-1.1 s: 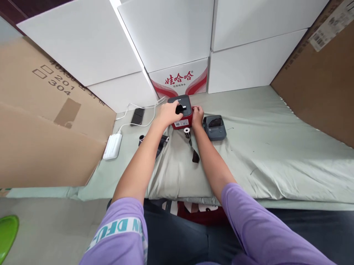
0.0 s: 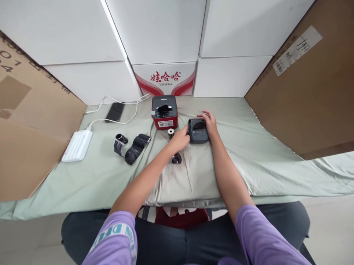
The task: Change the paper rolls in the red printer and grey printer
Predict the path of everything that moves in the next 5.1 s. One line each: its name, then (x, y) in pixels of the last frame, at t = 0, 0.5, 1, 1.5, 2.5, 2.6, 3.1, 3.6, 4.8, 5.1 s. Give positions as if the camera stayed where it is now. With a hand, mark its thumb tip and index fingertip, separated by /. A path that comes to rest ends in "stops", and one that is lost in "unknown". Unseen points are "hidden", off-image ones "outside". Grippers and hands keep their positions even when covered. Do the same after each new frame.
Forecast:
black paper roll with wide white core: hidden hidden hidden hidden hidden hidden (198, 126) (198, 126) (200, 120) (169, 117)
left hand: (187, 136)/(191, 126) (184, 136)/(190, 134) (186, 135)/(189, 133) (186, 135)/(188, 133) (188, 130)/(194, 120) (187, 129)/(192, 120) (187, 125)/(191, 110) (188, 125)/(192, 117) (198, 124)/(200, 117) (173, 119)/(170, 114)
right hand: (203, 114)/(203, 112) (207, 111)/(204, 113) (208, 111)/(204, 113) (207, 112)/(204, 113) (207, 111)/(204, 113) (207, 112)/(204, 113) (204, 117)/(203, 113) (202, 114)/(205, 118) (211, 112)/(211, 111) (211, 113)/(212, 112)

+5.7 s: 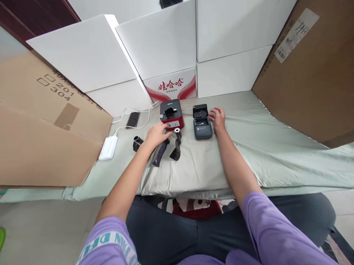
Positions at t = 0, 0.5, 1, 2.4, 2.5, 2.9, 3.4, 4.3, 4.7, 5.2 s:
black paper roll with white core and printed tail: (178, 135) (188, 121) (202, 118) (204, 130) (204, 130) (204, 130) (204, 130) (204, 130) (204, 130) hidden
left hand: (172, 134)/(171, 129) (192, 122)/(194, 112) (203, 122)/(204, 118) (195, 122)/(202, 119) (196, 124)/(202, 122) (198, 122)/(198, 115) stops
right hand: (213, 110)/(215, 109) (214, 110)/(215, 109) (214, 109)/(215, 109) (213, 109)/(212, 110) (211, 110)/(210, 110) (207, 117)/(204, 112) (205, 121)/(201, 114) (163, 119)/(160, 115) (162, 123)/(161, 123) (169, 102)/(167, 102)

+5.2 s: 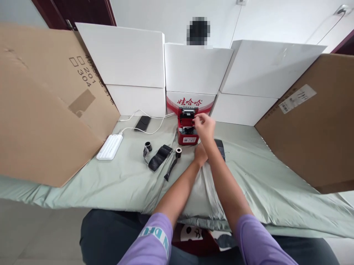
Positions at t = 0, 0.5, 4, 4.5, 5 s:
white-ended paper roll with black tail: (188, 130) (188, 127) (190, 149) stops
right hand: (194, 118)/(191, 117) (189, 130)/(187, 130) (189, 114)/(190, 114) (188, 121)/(192, 130) (202, 125)/(201, 122)

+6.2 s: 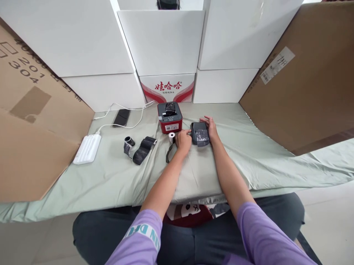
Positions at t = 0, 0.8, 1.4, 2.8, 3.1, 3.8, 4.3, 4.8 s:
black paper roll with white core and printed tail: (202, 135) (202, 135) (202, 135) (203, 125) (206, 127) (205, 128) (206, 132) (177, 147)
left hand: (186, 136)/(191, 131) (188, 134)/(191, 130) (192, 133)/(193, 120) (193, 128)/(197, 126) (194, 121)/(198, 120) (196, 127)/(196, 124) (170, 129)/(166, 126) (156, 147)/(156, 141)
right hand: (211, 116)/(204, 117) (211, 117)/(205, 118) (209, 117)/(204, 118) (205, 119)/(204, 118) stops

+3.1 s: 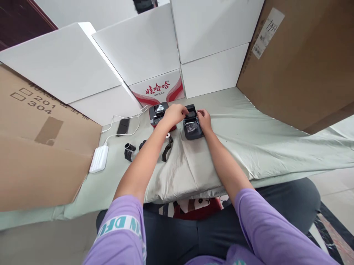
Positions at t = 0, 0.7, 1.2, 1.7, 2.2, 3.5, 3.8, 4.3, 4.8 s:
black paper roll with white core and printed tail: (191, 121) (191, 122) (150, 131) (152, 147) (153, 152) stops
paper roll with long black strip: (143, 145) (143, 145) (143, 145) (143, 145) (145, 151) (181, 112) (184, 111) (189, 118) (192, 120)
left hand: (184, 117)/(189, 115) (189, 122)/(190, 119) (155, 130)/(154, 127) (152, 148)/(153, 142) (149, 147)/(153, 143) (181, 111)/(178, 108) (184, 111)/(182, 109) (188, 119)/(188, 112) (191, 121)/(193, 116)

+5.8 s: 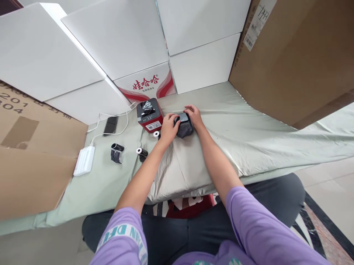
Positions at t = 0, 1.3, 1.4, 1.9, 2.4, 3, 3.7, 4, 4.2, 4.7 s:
black paper roll with wide white core: hidden hidden hidden (147, 106) (151, 108) (150, 105) (124, 149) stops
small paper roll with black core: (117, 150) (117, 150) (117, 150) (117, 150) (117, 150) (117, 150) (117, 150) (117, 150) (113, 150) (114, 115)
left hand: (179, 121)/(181, 117) (135, 123)/(140, 118) (136, 123)/(142, 119) (136, 124)/(141, 120) (148, 114)/(152, 107) (145, 111)/(146, 107) (128, 149)/(128, 143) (114, 143)/(116, 137) (113, 148)/(120, 143) (115, 120)/(112, 112)

